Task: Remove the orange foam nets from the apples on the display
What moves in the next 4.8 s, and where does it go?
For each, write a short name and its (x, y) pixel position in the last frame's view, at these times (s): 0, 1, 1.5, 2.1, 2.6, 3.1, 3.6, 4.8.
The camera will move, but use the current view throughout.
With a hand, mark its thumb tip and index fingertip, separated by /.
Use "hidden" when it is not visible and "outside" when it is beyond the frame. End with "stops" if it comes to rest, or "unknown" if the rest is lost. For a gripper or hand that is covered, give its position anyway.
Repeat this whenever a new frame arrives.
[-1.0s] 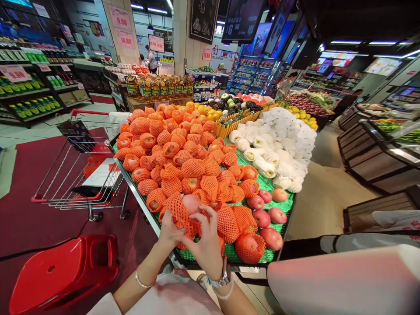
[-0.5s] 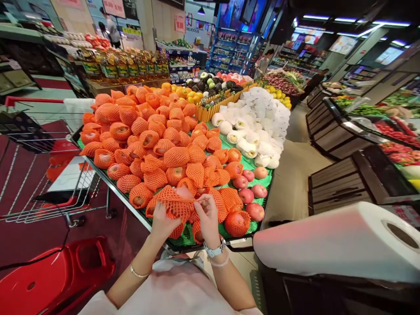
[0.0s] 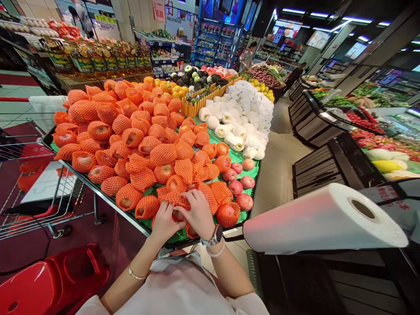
red apple: (176, 203) (179, 196) (196, 198) (215, 181) (195, 139) (194, 141) (210, 149) (210, 149)
orange foam net: (175, 201) (179, 196) (196, 198) (215, 181) (195, 139) (194, 141) (210, 149) (210, 149)
orange foam net: hidden hidden hidden hidden hidden hidden (186, 171) (191, 220)
left hand: (182, 215)/(177, 212) (171, 202)/(170, 195) (185, 208)/(183, 200) (180, 206)/(184, 204) (125, 224)/(130, 220) (134, 215)/(135, 211) (168, 197)/(171, 194) (194, 204)/(189, 205)
right hand: (177, 204)/(179, 196) (200, 209)/(208, 192) (193, 210)/(196, 203) (214, 188)/(223, 178) (196, 147)/(199, 134) (195, 147)/(196, 136) (182, 174)/(183, 166) (202, 215)/(199, 205)

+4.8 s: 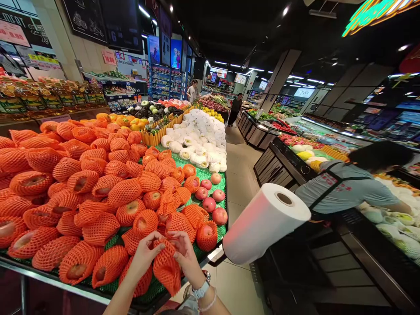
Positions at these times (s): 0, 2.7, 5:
red apple: (209, 204) (209, 204) (208, 193)
orange foam net: (167, 262) (184, 262) (138, 268)
right hand: (176, 251)/(173, 240) (202, 263)/(197, 248) (205, 190)/(210, 187)

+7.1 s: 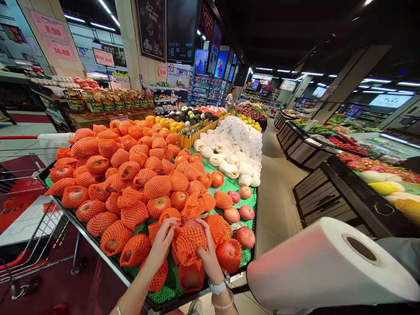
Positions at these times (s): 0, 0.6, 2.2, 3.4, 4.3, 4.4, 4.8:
red apple: (191, 237) (188, 237) (164, 235) (168, 233) (168, 234) (172, 235) (175, 236)
orange foam net: (189, 242) (188, 239) (163, 236) (168, 232) (168, 233) (172, 233) (175, 236)
left hand: (177, 226)/(182, 226) (174, 232)/(176, 235) (155, 233)/(153, 231) (162, 233)/(163, 230) (159, 228)/(159, 228) (158, 224)/(158, 230) (167, 226)/(162, 228)
right hand: (197, 250)/(196, 224) (200, 237)/(195, 217) (177, 237)/(179, 227) (182, 238)/(184, 218) (188, 237)/(192, 223) (175, 252)/(185, 225) (162, 249)/(186, 226)

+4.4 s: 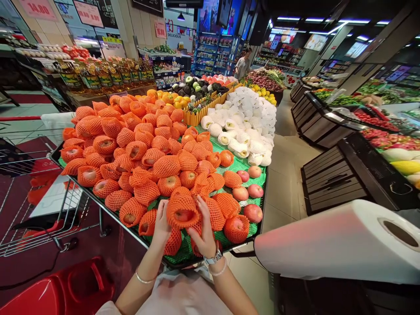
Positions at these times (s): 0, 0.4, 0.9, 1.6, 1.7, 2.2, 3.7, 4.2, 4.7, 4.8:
red apple: (183, 211) (186, 212) (209, 207) (183, 173) (185, 178) stops
orange foam net: (183, 209) (186, 212) (209, 207) (183, 173) (185, 178) stops
red-yellow apple: (240, 193) (240, 193) (240, 193) (240, 193) (240, 193) (240, 193) (241, 192) (242, 192) (221, 207) (222, 207)
orange foam net: hidden hidden hidden hidden (205, 172) (221, 195) hidden hidden (191, 223) (193, 224)
left hand: (169, 202)/(170, 206) (179, 203)/(174, 206) (193, 216)/(195, 203) (173, 217)/(176, 208) (174, 215)/(176, 205) (189, 213)/(190, 201) unknown
right hand: (188, 226)/(196, 203) (176, 223)/(197, 203) (198, 214)/(222, 203) (186, 184)/(187, 162) (193, 186)/(198, 170) (229, 197)/(225, 186) (240, 188)/(246, 185) (234, 194)/(248, 185) (228, 216)/(228, 197) (229, 215)/(228, 197)

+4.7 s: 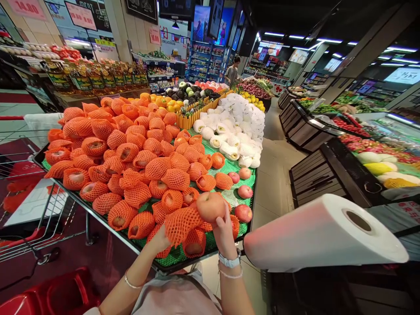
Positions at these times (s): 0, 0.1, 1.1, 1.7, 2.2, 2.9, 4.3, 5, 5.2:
red-yellow apple: (211, 207) (212, 206) (191, 218) (193, 228) (195, 221) (244, 152) (206, 162) stops
orange foam net: (182, 224) (184, 224) (190, 219) (193, 230) (196, 222) (245, 152) (206, 162) stops
left hand: (177, 229)/(180, 223) (179, 233)/(183, 225) (189, 228)/(189, 226) (189, 236)/(195, 230) (190, 235)/(196, 232) (174, 241)/(180, 232) (147, 237)/(153, 233) (174, 237)/(181, 223) (182, 236)/(185, 231)
right hand: (217, 214)/(218, 197) (218, 213)/(218, 197) (197, 220)/(197, 203) (209, 215)/(198, 213) (202, 227)/(203, 210) (233, 157)/(250, 152) (213, 164)/(216, 167) (211, 238)/(205, 231) (207, 246)/(202, 242)

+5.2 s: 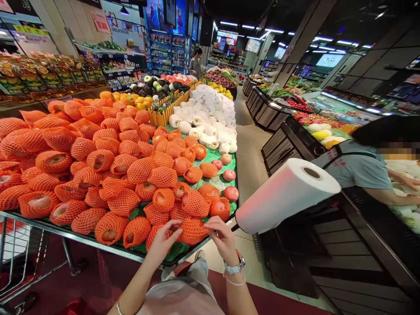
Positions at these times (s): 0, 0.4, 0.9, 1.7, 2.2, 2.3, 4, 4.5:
orange foam net: (192, 231) (191, 230) (187, 228) (189, 232) (189, 232) (189, 233) hidden (159, 229)
left hand: (182, 229)/(183, 225) (177, 231)/(175, 228) (173, 227)/(171, 229) (174, 224)/(177, 225) (172, 230)/(175, 229) (172, 233)/(176, 234) unknown
right hand: (207, 230)/(201, 228) (203, 233)/(200, 226) (198, 230)/(205, 227) (204, 228)/(206, 232) (203, 232)/(206, 232) (201, 233)/(206, 233) (227, 179)/(232, 179) (223, 185)/(228, 183)

